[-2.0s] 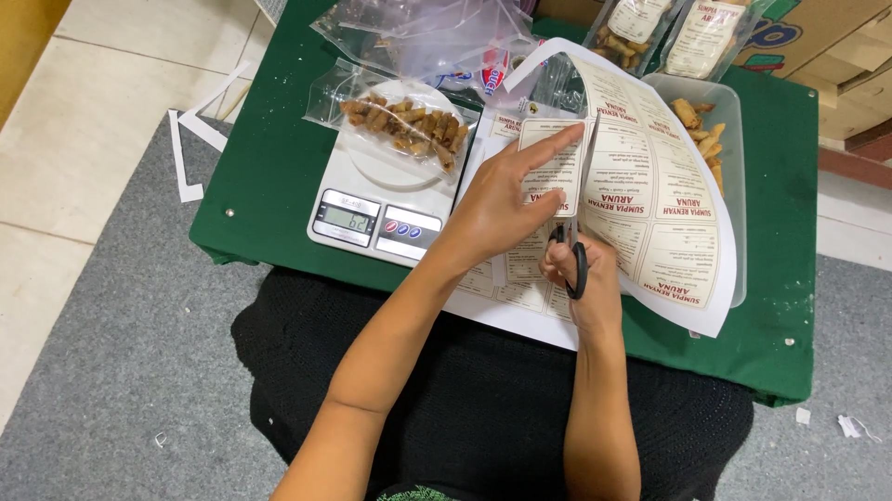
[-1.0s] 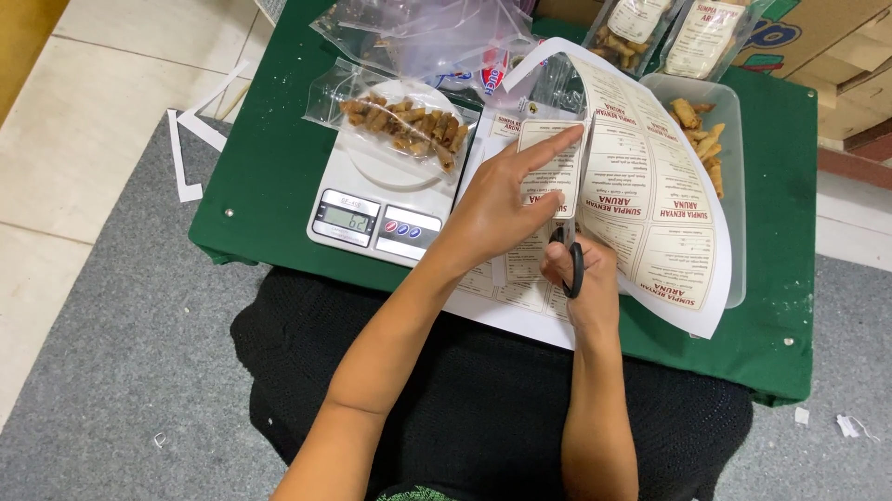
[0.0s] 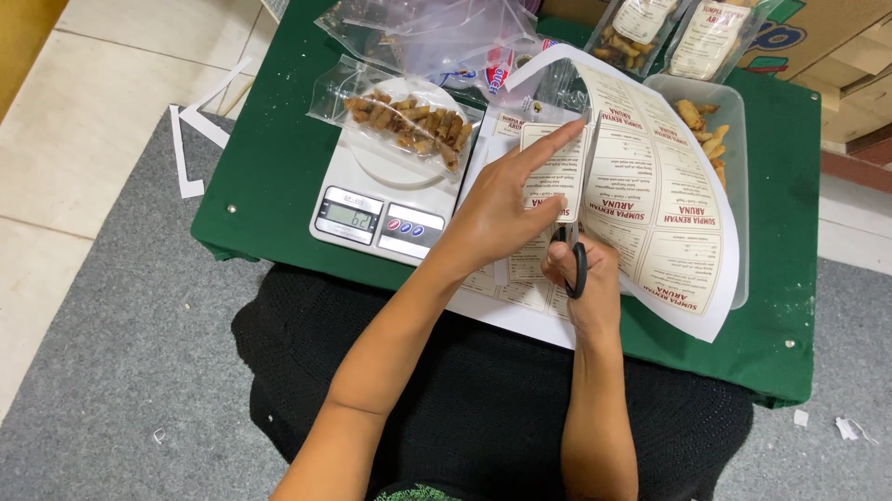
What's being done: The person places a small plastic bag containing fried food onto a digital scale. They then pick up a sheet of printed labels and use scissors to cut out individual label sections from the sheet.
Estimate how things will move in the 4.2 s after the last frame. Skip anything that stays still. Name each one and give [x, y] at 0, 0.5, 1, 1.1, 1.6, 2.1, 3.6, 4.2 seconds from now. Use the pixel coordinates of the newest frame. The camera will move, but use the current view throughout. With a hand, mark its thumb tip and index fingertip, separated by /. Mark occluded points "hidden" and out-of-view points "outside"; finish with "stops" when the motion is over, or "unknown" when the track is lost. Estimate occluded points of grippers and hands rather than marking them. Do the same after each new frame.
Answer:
left hand: [558, 203]/[584, 118] [557, 204]/[586, 122] [554, 208]/[584, 126] [554, 208]/[584, 127] [556, 213]/[586, 131] [558, 213]/[588, 131] [553, 219]/[586, 139] [552, 222]/[588, 142]

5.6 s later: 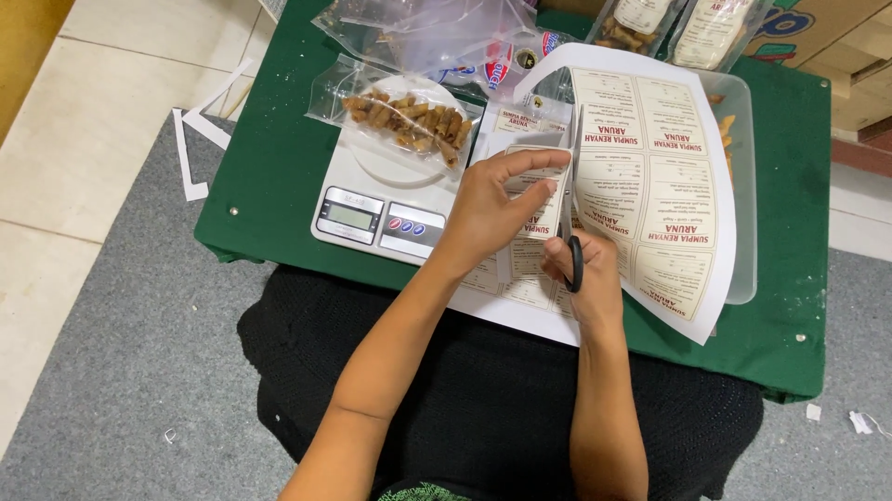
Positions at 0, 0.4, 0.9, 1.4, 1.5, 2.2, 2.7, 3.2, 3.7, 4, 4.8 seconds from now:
black-handled scissors: [569, 209] [568, 210] [567, 212] [566, 212] [566, 214] [555, 222] stops
sheet of printed labels: [644, 192] [648, 186] [644, 192] [648, 175] [648, 175] [624, 185] [618, 175] [615, 185] stops
single cut-out label: [535, 192] [531, 193] [526, 191] [524, 190] [526, 194] [505, 202] [498, 202] stops
left hand: [552, 184]/[572, 158] [545, 183]/[567, 158] [539, 184]/[564, 160] [535, 186]/[559, 159] [536, 187]/[556, 136] [526, 172]/[562, 133] [522, 169]/[561, 121] stops
right hand: [543, 235]/[552, 265] [542, 238]/[557, 268] [544, 241]/[563, 270] [545, 244]/[558, 269] [544, 245]/[556, 271] [539, 258]/[561, 278] [539, 254]/[551, 271] [538, 259]/[555, 275] stops

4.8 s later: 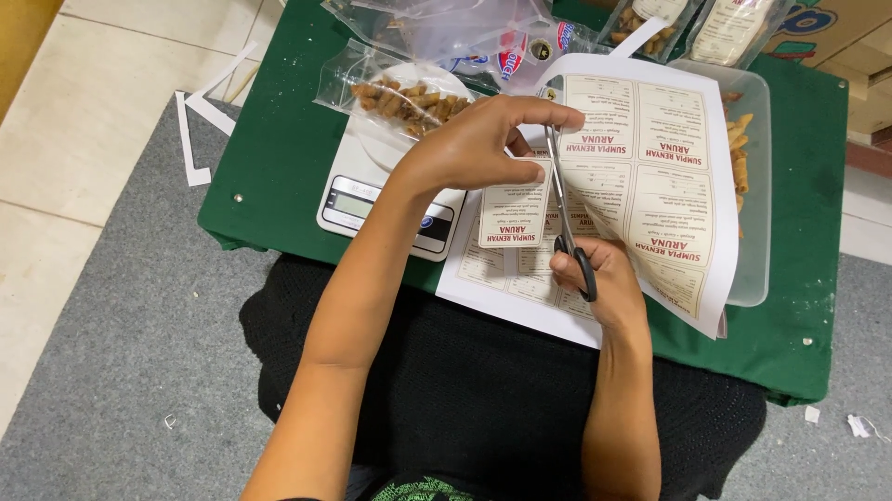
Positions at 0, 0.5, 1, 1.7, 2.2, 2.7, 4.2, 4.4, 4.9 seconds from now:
black-handled scissors: [563, 217] [563, 218] [562, 219] [566, 226] [639, 227] [630, 199] [646, 99] [586, 128] [558, 167]
sheet of printed labels: [633, 188] [631, 190] [626, 194] [640, 168] [612, 127] [496, 95] [578, 151] [560, 161] [560, 161]
single cut-out label: [513, 202] [510, 204] [504, 206] [510, 195] [520, 151] [543, 195] [563, 254] [548, 249] [535, 236]
left hand: [536, 170]/[584, 118] [534, 171]/[582, 120] [531, 174]/[579, 130] [531, 159]/[584, 99] [517, 106]/[526, 45] [509, 169]/[456, 105] [535, 235]/[528, 198] [526, 232]/[515, 195] [517, 224]/[495, 175]
right hand: [548, 258]/[561, 273] [549, 260]/[566, 276] [547, 259]/[571, 276] [548, 264]/[577, 295] [585, 254]/[582, 273] [570, 223]/[576, 218] [605, 137]/[625, 149] [580, 172]/[598, 179] [590, 182]/[588, 202]

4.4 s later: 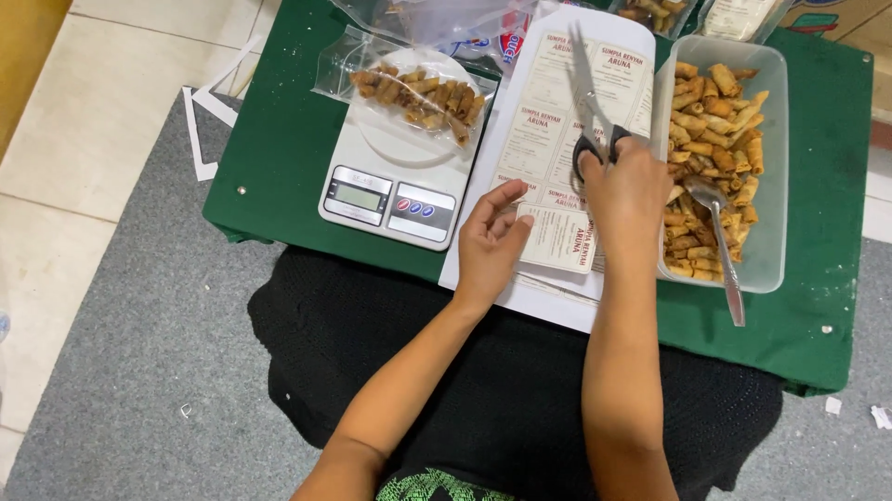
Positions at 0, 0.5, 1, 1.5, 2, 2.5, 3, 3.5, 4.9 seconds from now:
black-handled scissors: [591, 111] [562, 153] [560, 152] [563, 150] [557, 150] [541, 155] [541, 155] [575, 166] [576, 189]
single cut-out label: [552, 238] [538, 225] [538, 215] [552, 202] [547, 177] [545, 168] [520, 175] [515, 135] [519, 114]
left hand: [529, 221]/[518, 183] [519, 212]/[496, 162] [503, 193]/[474, 146] [510, 187]/[483, 143] [505, 179]/[484, 141] [502, 172]/[480, 135] [514, 170]/[511, 124] [516, 142]/[509, 120] [527, 125]/[514, 118]
right hand: [586, 158]/[605, 164] [597, 168]/[595, 188] [597, 170]/[597, 183] [600, 172]/[596, 186] [600, 176]/[597, 187] [608, 145]/[586, 148] [538, 157]/[547, 156] [599, 185]/[602, 179] [558, 232]/[555, 236]

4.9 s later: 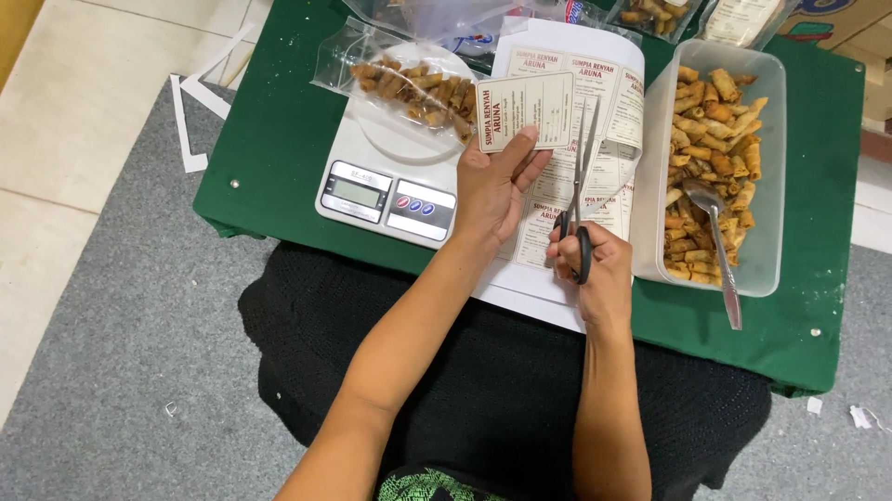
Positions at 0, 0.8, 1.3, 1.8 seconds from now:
single cut-out label: [524, 113] [537, 103] stops
left hand: [532, 124]/[519, 116] [545, 125]/[526, 103] stops

